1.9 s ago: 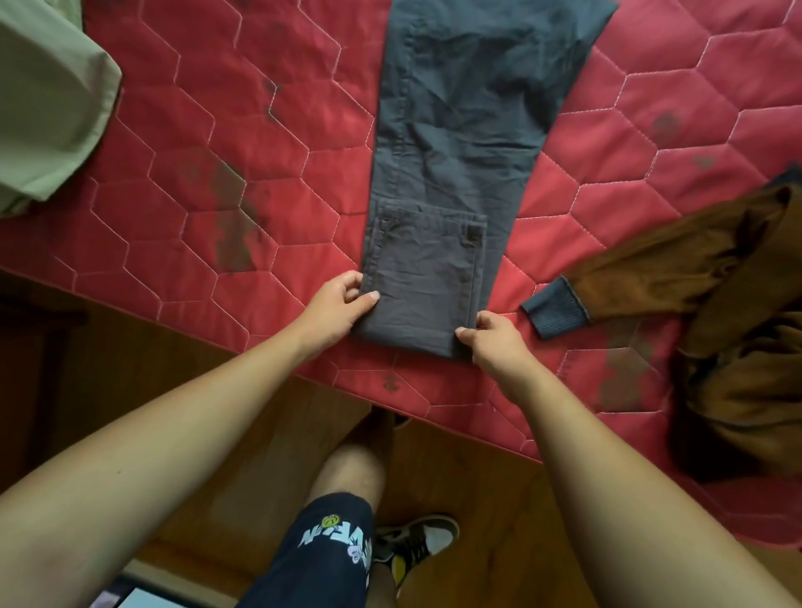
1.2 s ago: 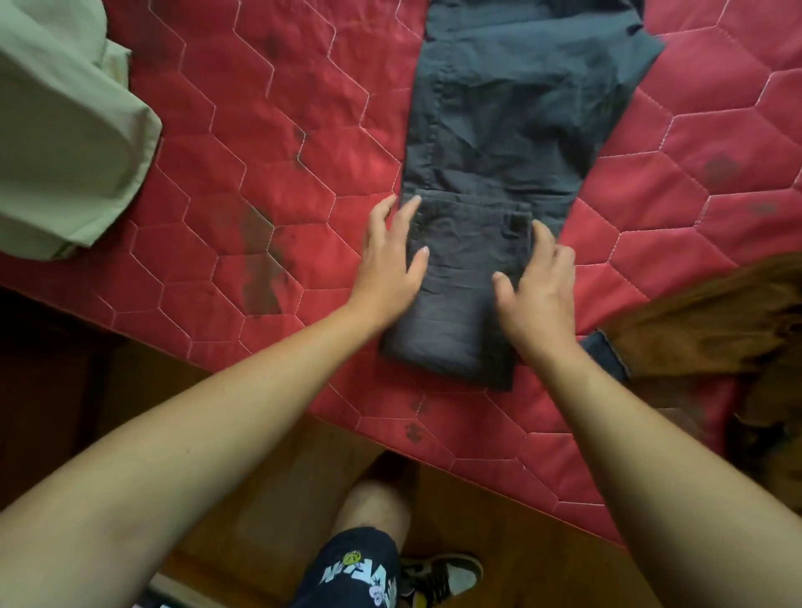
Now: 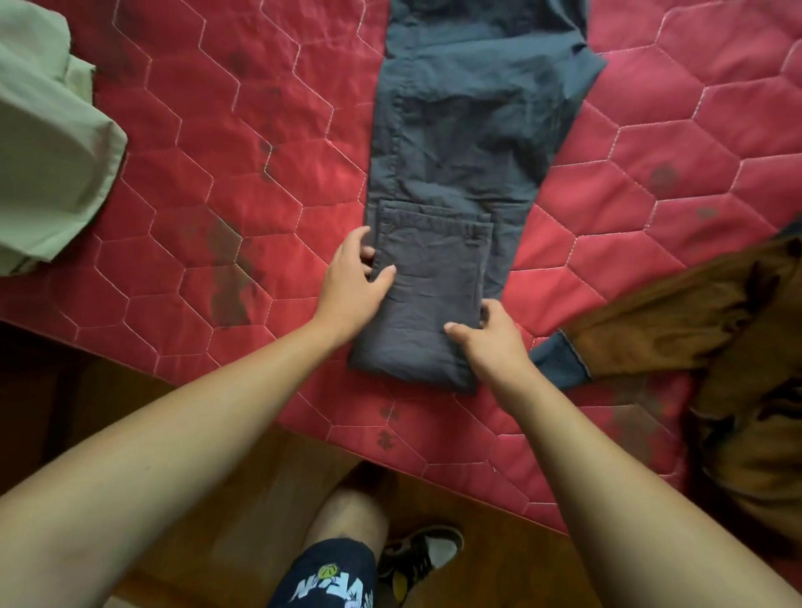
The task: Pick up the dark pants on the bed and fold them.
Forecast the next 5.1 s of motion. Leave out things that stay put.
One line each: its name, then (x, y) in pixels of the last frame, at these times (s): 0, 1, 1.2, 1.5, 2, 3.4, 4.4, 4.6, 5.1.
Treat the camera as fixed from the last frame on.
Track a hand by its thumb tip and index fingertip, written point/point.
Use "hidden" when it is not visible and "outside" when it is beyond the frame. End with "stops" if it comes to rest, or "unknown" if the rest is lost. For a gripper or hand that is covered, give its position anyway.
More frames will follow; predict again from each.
dark grey pants: (457, 176) (457, 158) (463, 123) (466, 126) (451, 214) (456, 174) (451, 154) (455, 160) (449, 184)
left hand: (392, 269)/(370, 233) (385, 250)/(380, 220) (388, 149)/(369, 105) (397, 223)/(400, 213) (369, 368)/(382, 359) (443, 158)/(440, 107) (443, 37)/(434, 7) (398, 83)/(401, 71) (373, 267)/(369, 248)
right hand: (443, 327)/(458, 310) (459, 265)/(462, 271) (484, 159)/(485, 156) (460, 247)/(461, 235) (448, 379)/(441, 374) (460, 181)/(492, 124) (463, 137)/(473, 110) (464, 199)/(492, 172) (450, 303)/(447, 297)

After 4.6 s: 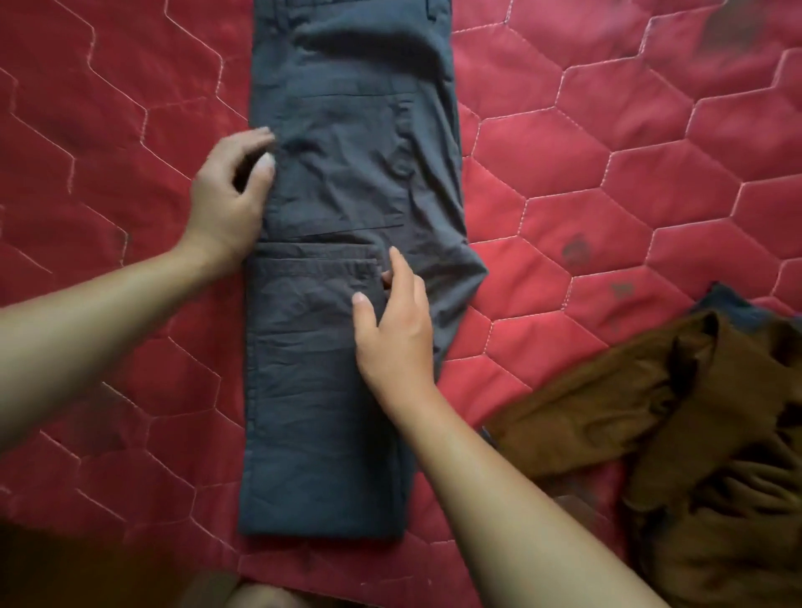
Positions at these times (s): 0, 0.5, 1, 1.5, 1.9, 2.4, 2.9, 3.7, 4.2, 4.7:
dark grey pants: (348, 244) (346, 271) (342, 312) (343, 333) (339, 338) (338, 317) (345, 296) (359, 312) (360, 298) (355, 284)
left hand: (266, 162)/(273, 143) (268, 371)/(259, 351) (264, 491)/(247, 468) (254, 442)/(242, 418) (270, 416)/(248, 370) (274, 363)/(278, 317) (267, 302)/(276, 255) (302, 410)/(283, 354) (313, 301)/(302, 256) (281, 179)/(296, 164)
right hand: (361, 295)/(392, 256) (361, 405)/(358, 396) (364, 498)/(352, 492) (363, 450)/(358, 436) (362, 439)/(346, 413) (369, 356)/(358, 341) (377, 302)/(370, 303) (385, 442)/(417, 385) (366, 340)/(393, 280) (409, 192)/(381, 179)

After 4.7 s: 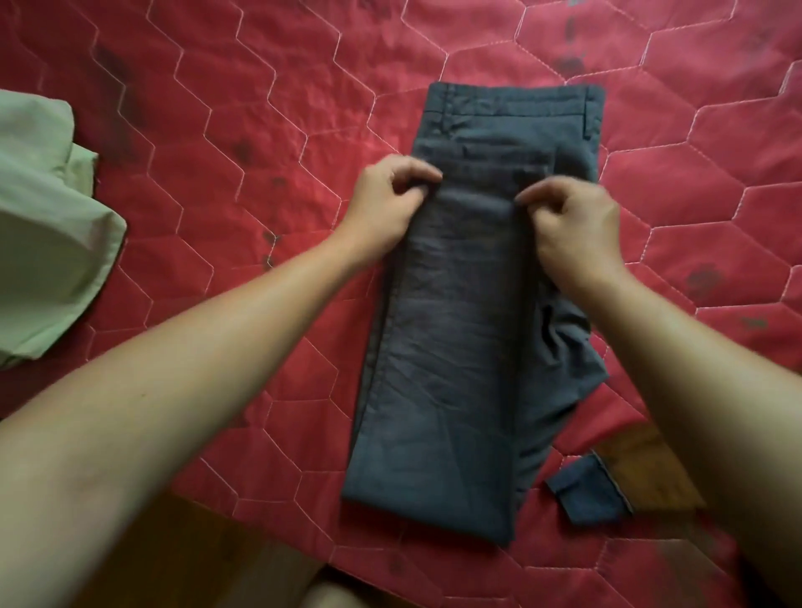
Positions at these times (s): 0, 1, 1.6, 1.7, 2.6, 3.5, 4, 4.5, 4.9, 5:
dark grey pants: (476, 295) (484, 282) (480, 318) (481, 326) (481, 333) (503, 223) stops
left hand: (419, 197)/(435, 184) (435, 299)/(433, 246) (401, 452)/(396, 396) (397, 463)/(392, 406) (364, 442)/(367, 420) (421, 215)/(423, 185) (436, 194)/(424, 118) (473, 210)/(471, 151) (484, 217)/(488, 158) (482, 215)/(487, 156)
right hand: (544, 213)/(515, 200) (509, 333)/(552, 282) (468, 500)/(477, 447) (471, 511)/(483, 455) (481, 528)/(492, 479) (561, 223)/(554, 207) (581, 202)/(620, 118) (542, 188)/(561, 130) (500, 236)/(541, 168) (502, 238)/(542, 169)

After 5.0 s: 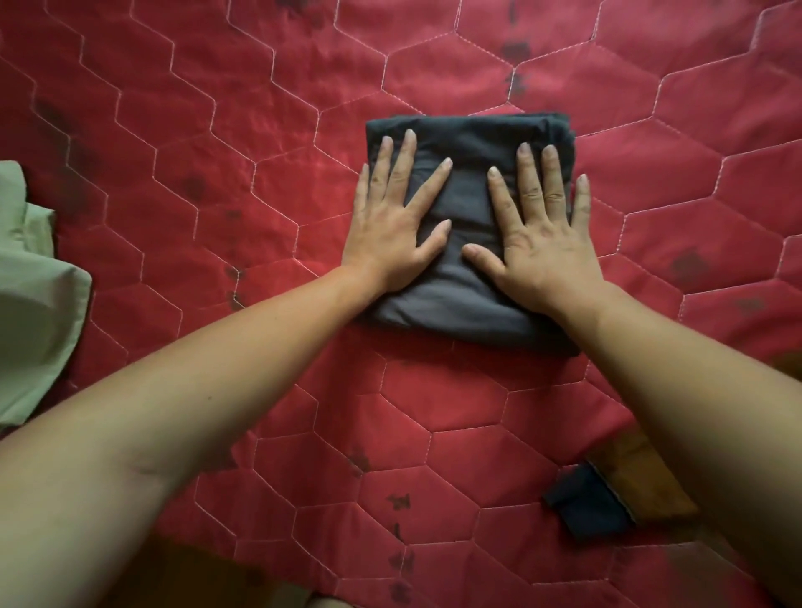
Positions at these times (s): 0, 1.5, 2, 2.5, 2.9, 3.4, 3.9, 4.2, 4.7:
dark grey pants: (469, 232) (449, 347) (424, 467) (482, 400) (487, 389) (478, 365) stops
left hand: (444, 224)/(441, 160) (416, 274)/(420, 225) (364, 388)/(388, 362) (378, 485)/(399, 449) (440, 417)/(435, 361) (449, 393)/(439, 332) (459, 327)/(452, 264) (451, 325)/(450, 266) (439, 372)/(437, 309)
right hand: (467, 245)/(500, 167) (476, 296)/(518, 243) (522, 410)/(526, 381) (528, 514)/(517, 490) (498, 480)/(517, 435) (485, 414)/(516, 364) (489, 334)/(520, 277) (495, 331)/(522, 276) (473, 399)/(503, 334)

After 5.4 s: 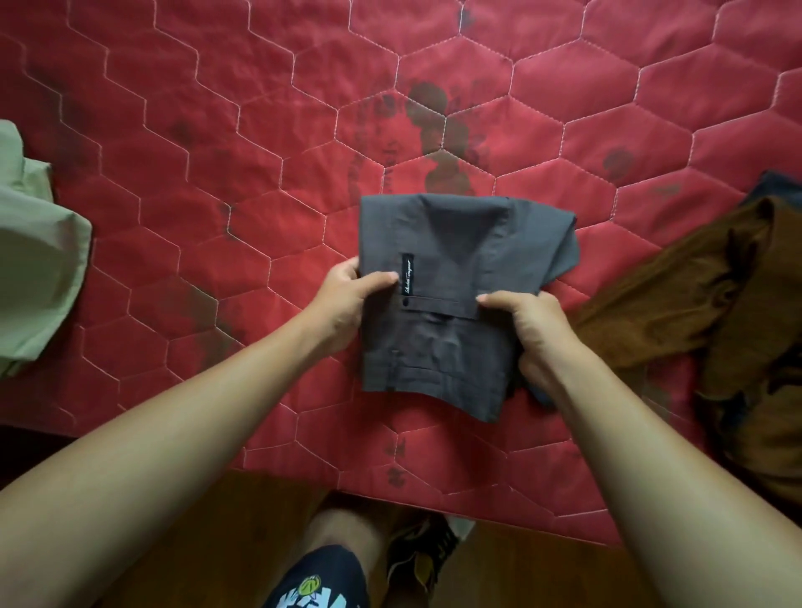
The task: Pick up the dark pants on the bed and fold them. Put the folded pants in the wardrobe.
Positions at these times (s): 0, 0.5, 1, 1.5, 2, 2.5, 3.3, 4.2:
dark grey pants: (451, 298) (391, 311) (157, 493) hidden hidden hidden hidden hidden
left hand: (396, 282)/(398, 267) (319, 318)/(313, 279) outside/(4, 442) unknown
right hand: (471, 302)/(483, 295) (416, 337)/(439, 300) (211, 577)/(289, 413) unknown

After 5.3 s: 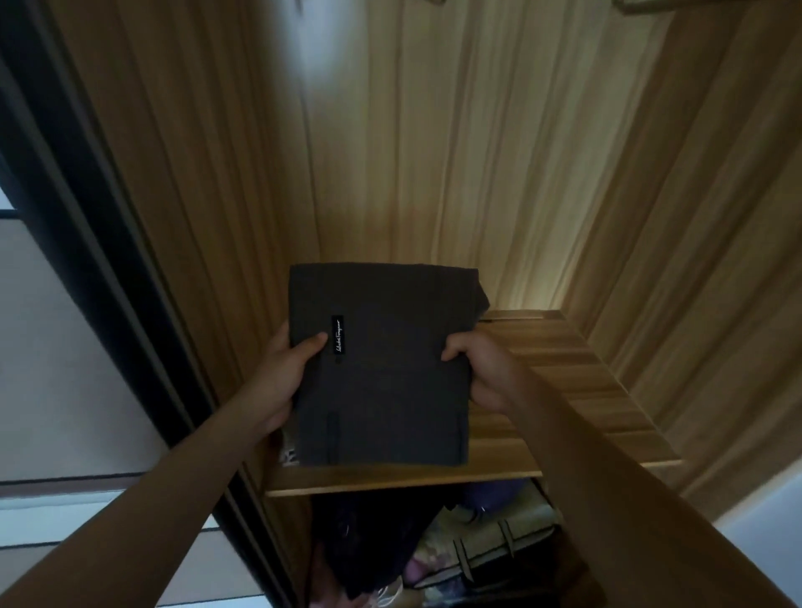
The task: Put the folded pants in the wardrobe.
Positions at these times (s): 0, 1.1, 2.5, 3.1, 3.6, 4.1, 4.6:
dark grey pants: (382, 361) (352, 395) stops
left hand: (326, 333)/(323, 313) (304, 396)/(282, 370) (325, 396)/(310, 375) (331, 397)/(315, 372) (327, 411)/(313, 388) (327, 460)/(313, 437) (259, 557)/(248, 539)
right hand: (448, 361)/(422, 342) (377, 392)/(393, 375) (345, 399)/(357, 367) (346, 402)/(363, 367) (359, 413)/(363, 390) (380, 421)/(385, 407) (332, 507)/(338, 485)

